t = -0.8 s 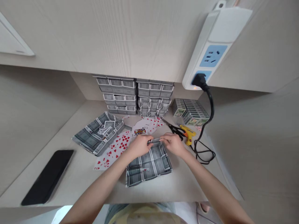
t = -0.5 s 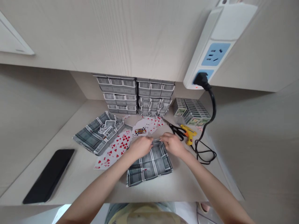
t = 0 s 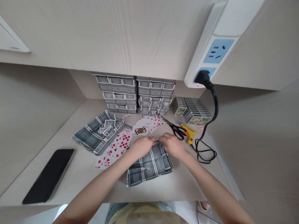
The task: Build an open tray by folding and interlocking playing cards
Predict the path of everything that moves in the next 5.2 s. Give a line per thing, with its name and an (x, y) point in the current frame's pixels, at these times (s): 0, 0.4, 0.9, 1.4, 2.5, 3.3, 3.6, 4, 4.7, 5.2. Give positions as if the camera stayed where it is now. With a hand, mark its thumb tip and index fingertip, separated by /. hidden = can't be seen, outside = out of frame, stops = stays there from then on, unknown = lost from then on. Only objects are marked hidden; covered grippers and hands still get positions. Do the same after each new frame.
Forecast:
gray playing-card tray under construction: (149, 164) (149, 164) (149, 165) (150, 158) (155, 156) (157, 157) (157, 158) stops
folded gray playing card: hidden hidden hidden hidden (168, 130) (154, 131) stops
left hand: (154, 145)/(152, 143) (155, 146)/(153, 144) (149, 146)/(147, 147) (142, 142)/(145, 138) (145, 131)/(148, 130) (144, 133)/(147, 132) (145, 133)/(147, 133) stops
right hand: (165, 142)/(161, 144) (164, 143)/(160, 144) (161, 141)/(156, 141) (163, 140)/(161, 140) (170, 136)/(170, 128) (156, 130)/(153, 129) (158, 130)/(154, 129) (158, 130)/(154, 130) (156, 132)/(153, 133) (160, 132)/(157, 132)

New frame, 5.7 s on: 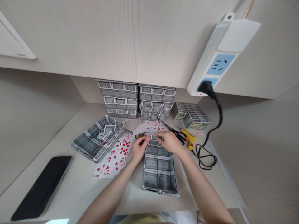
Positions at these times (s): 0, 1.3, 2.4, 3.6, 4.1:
left hand: (148, 140)/(150, 137) (150, 141)/(151, 138) (149, 141)/(151, 139) (151, 146)/(151, 139) (151, 145)/(151, 138)

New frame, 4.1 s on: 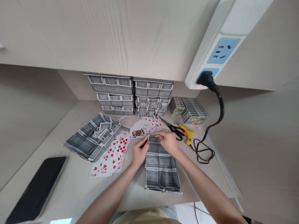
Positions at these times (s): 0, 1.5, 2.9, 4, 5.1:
gray playing-card tray under construction: (161, 166) (163, 166) (159, 165) (150, 169) (151, 168)
folded gray playing card: (165, 179) (165, 179) (165, 179) (161, 137) (152, 138)
left hand: (149, 143)/(148, 135) (150, 142)/(151, 135) (147, 140)/(148, 142) (151, 140)/(152, 139) (148, 139)/(153, 134)
right hand: (159, 135)/(153, 135) (162, 142)/(156, 135) (170, 159)/(162, 163) (165, 137)/(162, 134) (157, 138)/(152, 138)

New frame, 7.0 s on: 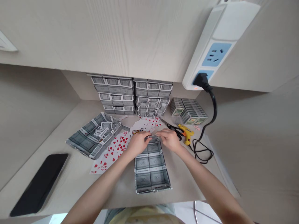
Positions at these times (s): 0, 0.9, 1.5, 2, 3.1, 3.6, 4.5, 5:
gray playing-card tray under construction: (151, 167) (152, 167) (150, 167) (150, 167) (153, 166) (153, 162) (151, 158) (156, 156)
folded white-bordered playing card: hidden hidden hidden hidden hidden (108, 127) (122, 133) (156, 145)
small bunch of folded gray cards: (103, 129) (103, 129) (103, 129) (103, 129) (103, 129) (106, 129) (119, 128) (152, 140)
left hand: (151, 138)/(152, 137) (150, 139)/(153, 138) (147, 141)/(149, 140) (147, 140)/(147, 141) (147, 140)/(146, 138) (117, 128)/(117, 129) (120, 132)/(115, 136) (150, 142)/(147, 147)
right hand: (160, 135)/(155, 136) (159, 135)/(156, 136) (156, 139)/(152, 139) (156, 139)/(154, 140) (159, 140)/(158, 131) (171, 142)/(168, 140) (166, 149)/(159, 147) (156, 145)/(155, 142)

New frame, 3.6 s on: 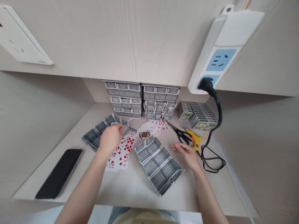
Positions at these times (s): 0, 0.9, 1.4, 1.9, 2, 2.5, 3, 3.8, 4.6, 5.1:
gray playing-card tray under construction: (158, 165) (156, 160) (160, 158) (160, 158) (160, 158) (157, 156) (156, 155) (159, 154) stops
folded white-bordered playing card: (117, 127) (129, 133) (161, 148) (166, 148) (164, 147) (184, 138) (179, 139) (167, 131) (154, 133) (152, 133)
small bunch of folded gray cards: (115, 129) (127, 128) (157, 142) (151, 152) stops
left hand: (125, 129)/(125, 129) (127, 132)/(123, 135) (155, 143)/(152, 148) (155, 147)/(154, 147) (159, 150)/(157, 152) (145, 136)/(148, 130) (144, 135)/(146, 131) (145, 136)/(148, 135) (144, 135)/(147, 133) (144, 135)/(146, 132)
right hand: (177, 145)/(174, 144) (172, 152)/(165, 150) (161, 148)/(160, 145) (168, 146)/(168, 138) (165, 147)/(166, 138) (183, 137)/(182, 137) (177, 141)/(178, 140) (169, 131)/(168, 125) (155, 135)/(155, 135) (154, 134)/(156, 136)

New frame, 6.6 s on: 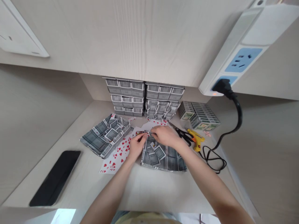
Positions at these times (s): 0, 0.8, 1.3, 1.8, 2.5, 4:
left hand: (146, 136)/(148, 134) (147, 136)/(148, 132) (147, 136)/(148, 133) (148, 136)/(149, 133) (150, 140)/(149, 133) (151, 140)/(152, 133)

